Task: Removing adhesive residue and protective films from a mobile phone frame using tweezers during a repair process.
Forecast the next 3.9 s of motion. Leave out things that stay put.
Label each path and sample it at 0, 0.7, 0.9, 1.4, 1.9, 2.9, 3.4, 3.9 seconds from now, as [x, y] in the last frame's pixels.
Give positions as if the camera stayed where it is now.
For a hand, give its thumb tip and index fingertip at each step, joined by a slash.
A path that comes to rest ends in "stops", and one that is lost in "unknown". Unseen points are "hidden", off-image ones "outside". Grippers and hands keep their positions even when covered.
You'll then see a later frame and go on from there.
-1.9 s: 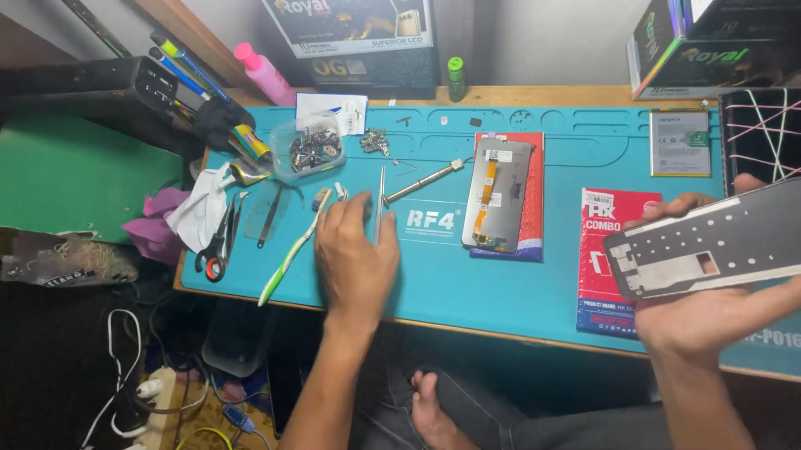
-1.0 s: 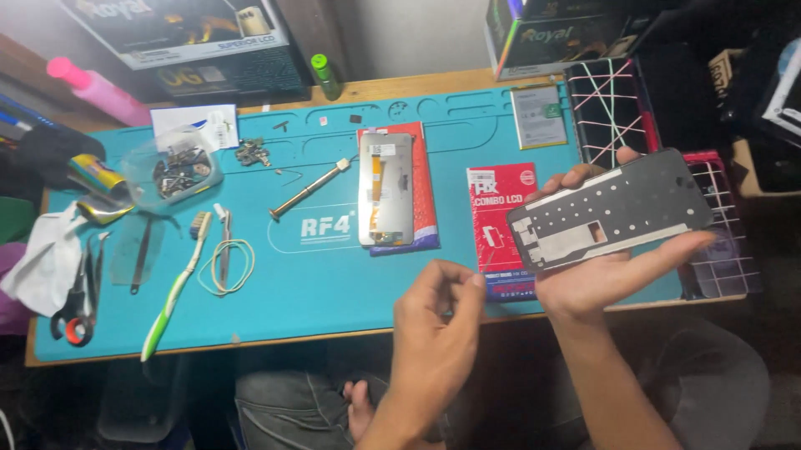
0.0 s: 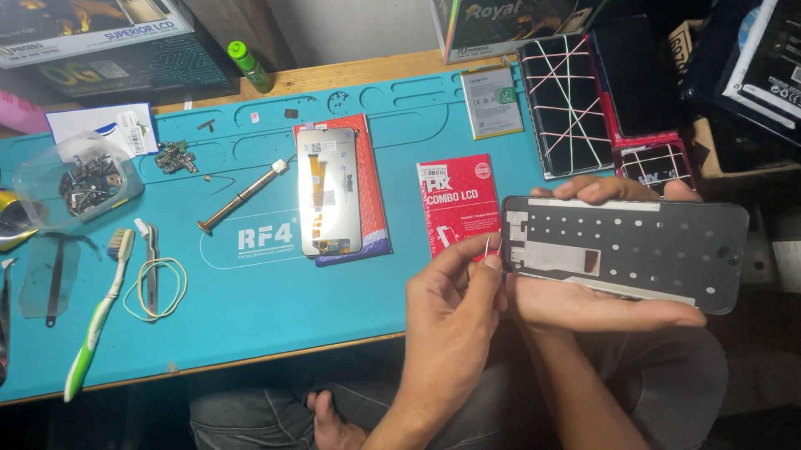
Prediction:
black perforated phone frame: [623, 254] [600, 264] [598, 258] [592, 270] [504, 214] [549, 213] [555, 228] [553, 227]
straight dark tweezers: [487, 255] [469, 237] [468, 237] [313, 253] [163, 269] [179, 281] stops
curved silver tweezers: [151, 271] [151, 271] [151, 271] [151, 271] hidden hidden [441, 250] [440, 250]
left hand: [496, 255]/[506, 241] [478, 235]/[493, 225] [476, 233]/[489, 230] [470, 237]/[481, 232] [158, 274]/[157, 252] [325, 245]/[336, 251] [451, 245]/[462, 231] [450, 247]/[460, 235]
right hand: [696, 323]/[671, 187] [670, 339]/[633, 200] [681, 328]/[628, 194] [661, 347]/[623, 201] [546, 206]/[505, 174] [618, 234]/[570, 162] [621, 260]/[581, 179] [616, 261]/[580, 178]

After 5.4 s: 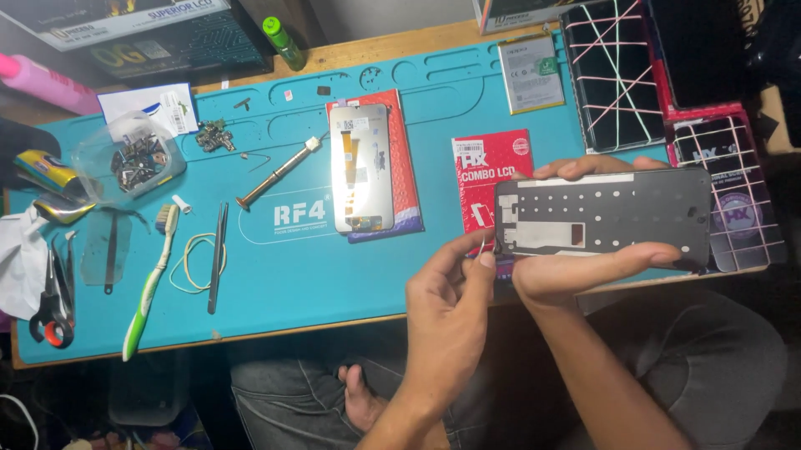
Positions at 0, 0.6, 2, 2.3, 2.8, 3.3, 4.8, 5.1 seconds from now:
black perforated phone frame: [602, 220] [598, 202] [600, 207] [601, 202] [596, 200] [594, 203] [586, 192] [587, 193]
curved silver tweezers: [478, 252] [481, 239] [525, 296] [510, 308] [462, 269] [476, 257] [466, 251] [465, 251]
left hand: [486, 254]/[496, 231] [493, 238]/[499, 217] [539, 286]/[495, 220] [533, 301]/[505, 242] [479, 258]/[476, 257] [491, 252]/[493, 231] [487, 245]/[500, 222] [488, 242]/[500, 223]
right hand: [676, 254]/[634, 163] [691, 227]/[625, 146] [685, 242]/[635, 150] [685, 233]/[632, 147] [686, 232]/[625, 143] [683, 239]/[623, 148] [684, 207]/[601, 135] [677, 206]/[601, 137]

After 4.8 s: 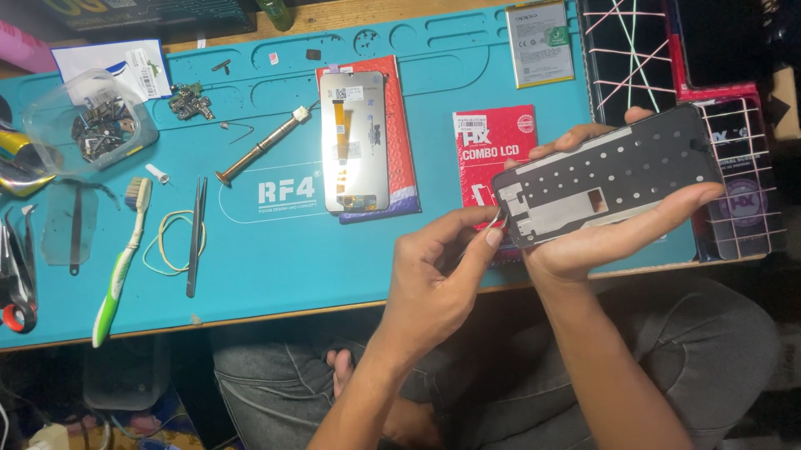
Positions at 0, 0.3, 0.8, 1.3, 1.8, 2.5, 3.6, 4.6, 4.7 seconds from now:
black perforated phone frame: [606, 177] [606, 179] [606, 180] [606, 174] [597, 162] [583, 155] stops
curved silver tweezers: [476, 240] [475, 239] [473, 236] [471, 233] [459, 173] [457, 168] [451, 168] [468, 186] [444, 166]
left hand: [496, 233]/[508, 208] [496, 229]/[508, 209] [493, 228]/[506, 212] [487, 226]/[496, 239] [466, 177]/[445, 157] [475, 184]/[468, 184] [471, 189]/[458, 191] [483, 207]/[476, 198] [459, 181]/[448, 186]
right hand: [717, 197]/[624, 116] [710, 196]/[623, 119] [700, 201]/[632, 120] [715, 196]/[650, 118] [703, 172]/[631, 100] [691, 149]/[596, 93] [675, 151]/[601, 96] [673, 156]/[603, 94] [668, 155]/[598, 100]

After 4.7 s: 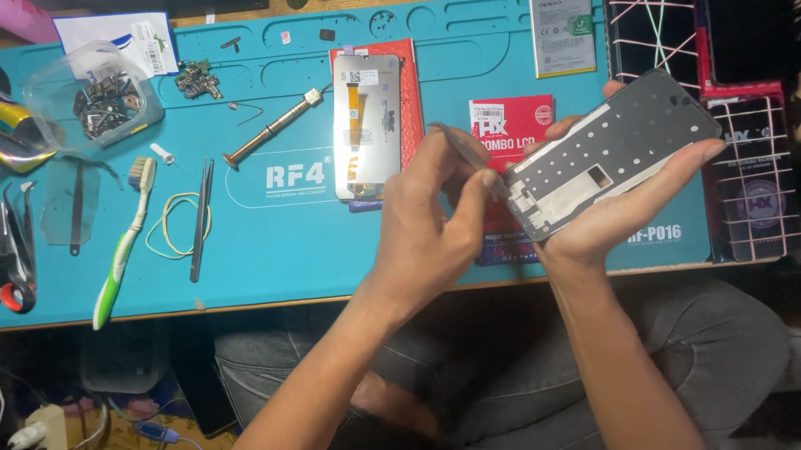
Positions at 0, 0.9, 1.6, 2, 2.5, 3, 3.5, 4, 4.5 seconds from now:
black perforated phone frame: [611, 154] [625, 157] [615, 155] [590, 130] [538, 99] [589, 131] [626, 129] [604, 131] [606, 134]
curved silver tweezers: [471, 155] [463, 226] [496, 269] [460, 264] [421, 224] [495, 272] [446, 230] [458, 182] [480, 191]
red Combo LCD box: [513, 177] [513, 177] [512, 202] [513, 220] stops
left hand: [486, 171]/[474, 176] [501, 211]/[515, 219] [496, 226]/[521, 218] [499, 217]/[501, 201] [476, 198]/[472, 194] [468, 218]/[508, 203] [412, 193]/[456, 205] [486, 188]/[493, 181] [507, 202]/[504, 206]
right hand: [711, 151]/[634, 91] [733, 176]/[675, 88] [732, 128]/[611, 79] [714, 108]/[579, 95] [561, 133]/[601, 63] [692, 112]/[552, 66] [725, 138]/[592, 54] [689, 138]/[573, 64] [689, 136]/[566, 72]

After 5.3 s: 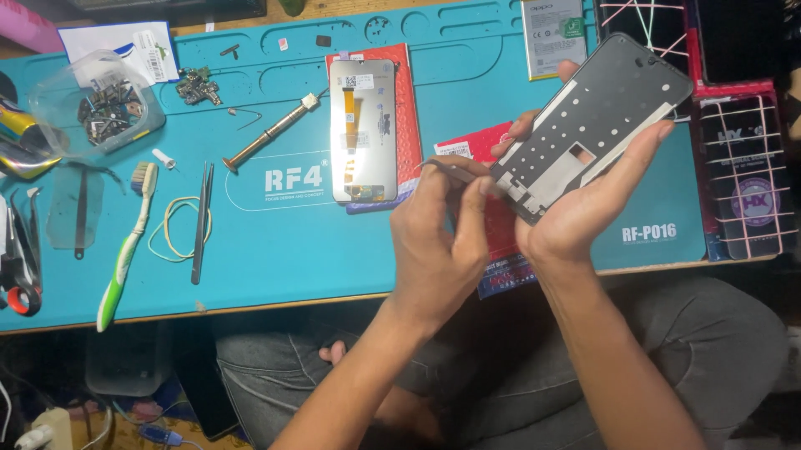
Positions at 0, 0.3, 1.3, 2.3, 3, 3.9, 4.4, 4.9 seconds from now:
black perforated phone frame: [591, 129] [591, 128] [615, 136] [618, 142] [616, 142] stops
curved silver tweezers: [458, 174] [470, 183] [497, 221] hidden hidden [488, 210] [490, 225] [473, 224]
left hand: [482, 184]/[482, 188] [488, 191]/[489, 193] [504, 227]/[501, 222] [503, 221]/[510, 196] [512, 228]/[513, 202] [512, 218]/[499, 203] [508, 227]/[505, 202] [506, 227]/[517, 204]
right hand: [668, 130]/[554, 69] [671, 130]/[555, 67] [692, 158]/[606, 71] [695, 167]/[617, 85] [695, 156]/[613, 88] [690, 167]/[624, 87] [695, 169]/[601, 88] [693, 153]/[594, 84]

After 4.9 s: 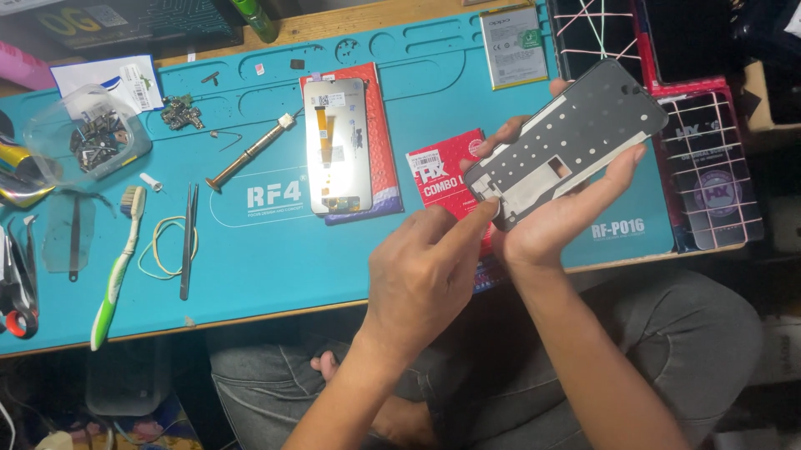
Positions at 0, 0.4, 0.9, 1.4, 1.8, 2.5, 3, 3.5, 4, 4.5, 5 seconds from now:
black perforated phone frame: [567, 144] [562, 142] [570, 140] [566, 139] [564, 139] [560, 142] [557, 145] [561, 144] [553, 142] stops
curved silver tweezers: [445, 227] [432, 227] [417, 228] [419, 236] [420, 233] [460, 214] [442, 205] [458, 161] [441, 174] [425, 188] [417, 195]
left hand: [478, 228]/[485, 205] [477, 225]/[489, 201] [411, 236]/[428, 210] [424, 239]/[438, 214] [429, 242]/[427, 220] [463, 218]/[465, 222] [459, 214]/[460, 212] [473, 167]/[477, 159] [479, 151]/[464, 161] [460, 190]/[473, 194] [472, 198]/[468, 191]
right hand: [638, 150]/[549, 91] [631, 150]/[539, 89] [646, 157]/[554, 78] [639, 154]/[548, 79] [635, 151]/[544, 80] [635, 157]/[537, 83] [606, 142]/[536, 86] [608, 147]/[534, 87] [608, 138]/[518, 87] [607, 131]/[514, 84] [606, 130]/[516, 86]

